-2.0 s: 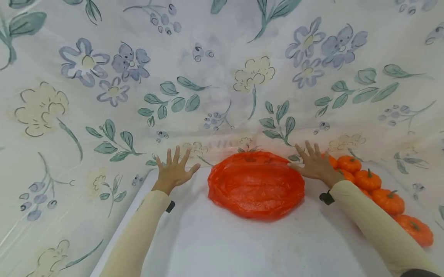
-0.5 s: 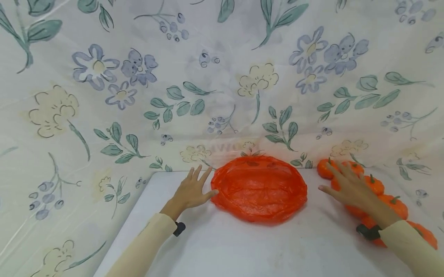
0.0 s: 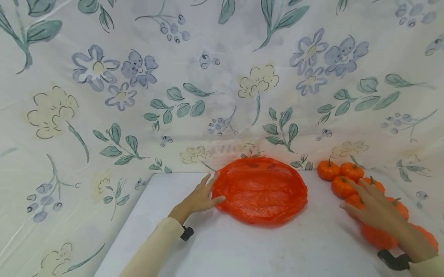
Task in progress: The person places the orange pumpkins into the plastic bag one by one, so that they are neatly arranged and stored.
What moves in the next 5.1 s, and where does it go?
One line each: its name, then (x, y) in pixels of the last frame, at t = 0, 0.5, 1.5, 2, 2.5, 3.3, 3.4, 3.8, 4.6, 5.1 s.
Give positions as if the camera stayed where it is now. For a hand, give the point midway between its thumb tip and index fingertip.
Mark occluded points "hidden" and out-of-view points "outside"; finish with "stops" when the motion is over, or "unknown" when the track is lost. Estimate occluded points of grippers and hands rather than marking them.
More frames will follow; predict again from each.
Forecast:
small orange pumpkin: (378, 235) (378, 235) (377, 231) (376, 230) (372, 228) (320, 194) (312, 188) (289, 178) (258, 173) (246, 176)
right hand: (331, 191) (357, 218) unknown

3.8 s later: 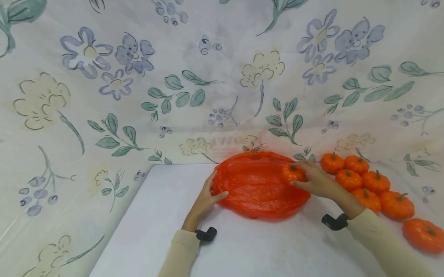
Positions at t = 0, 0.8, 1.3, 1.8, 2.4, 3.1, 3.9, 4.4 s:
small orange pumpkin: (293, 174) (260, 167) (247, 170) (244, 169) stops
right hand: (278, 174) (245, 168) (233, 170) (229, 167) (227, 165) (228, 167) (242, 167) (271, 173)

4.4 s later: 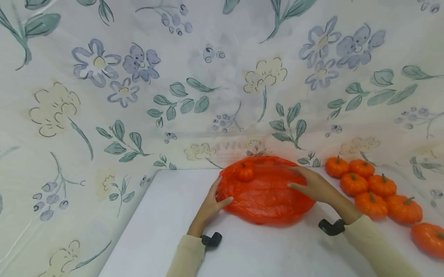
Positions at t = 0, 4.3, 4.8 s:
small orange pumpkin: (429, 239) (401, 207) (349, 191)
right hand: (275, 177) (381, 199) (335, 192)

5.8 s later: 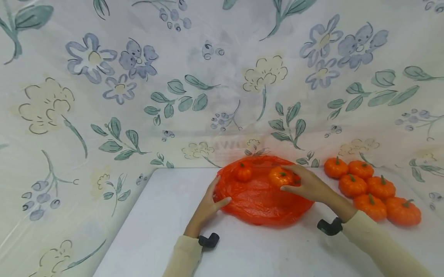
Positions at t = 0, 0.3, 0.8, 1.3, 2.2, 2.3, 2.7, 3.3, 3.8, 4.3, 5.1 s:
small orange pumpkin: (282, 178) (267, 177) (250, 174) (238, 178) (233, 182) stops
right hand: (269, 177) (254, 175) (236, 173) (224, 176) (220, 181) (221, 181) (220, 182) (234, 185) (246, 195) (247, 196) (313, 183)

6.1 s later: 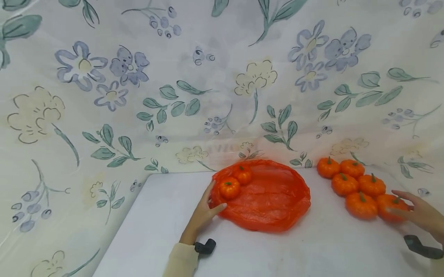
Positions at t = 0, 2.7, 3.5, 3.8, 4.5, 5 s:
small orange pumpkin: (393, 208) (389, 189) (331, 175) (303, 173) (269, 172) (258, 174)
right hand: (373, 198) (380, 183) (321, 172) (293, 171) (258, 170) (247, 173)

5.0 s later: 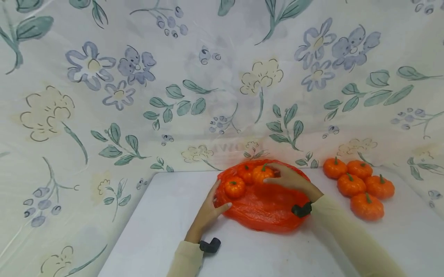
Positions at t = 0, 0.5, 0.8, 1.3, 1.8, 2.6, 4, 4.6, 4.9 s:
right hand: (252, 173) (256, 172) (258, 170) (257, 169) (257, 170) (256, 172) (302, 174) (350, 184) (351, 192)

